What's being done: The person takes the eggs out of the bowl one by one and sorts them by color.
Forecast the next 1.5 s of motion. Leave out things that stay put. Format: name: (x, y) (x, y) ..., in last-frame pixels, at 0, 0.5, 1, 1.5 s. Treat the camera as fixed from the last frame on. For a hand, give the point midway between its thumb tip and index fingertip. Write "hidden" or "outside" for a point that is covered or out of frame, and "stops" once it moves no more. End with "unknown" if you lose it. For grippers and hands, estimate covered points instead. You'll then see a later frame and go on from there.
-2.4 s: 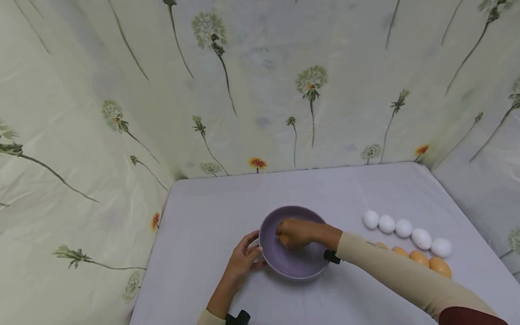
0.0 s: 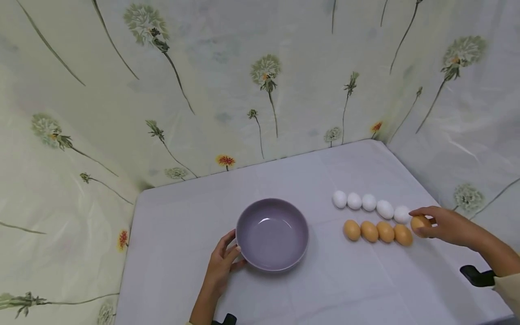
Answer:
brown egg: (420, 225) (420, 235) stops
right hand: (415, 221) (418, 230) (416, 232) (413, 231)

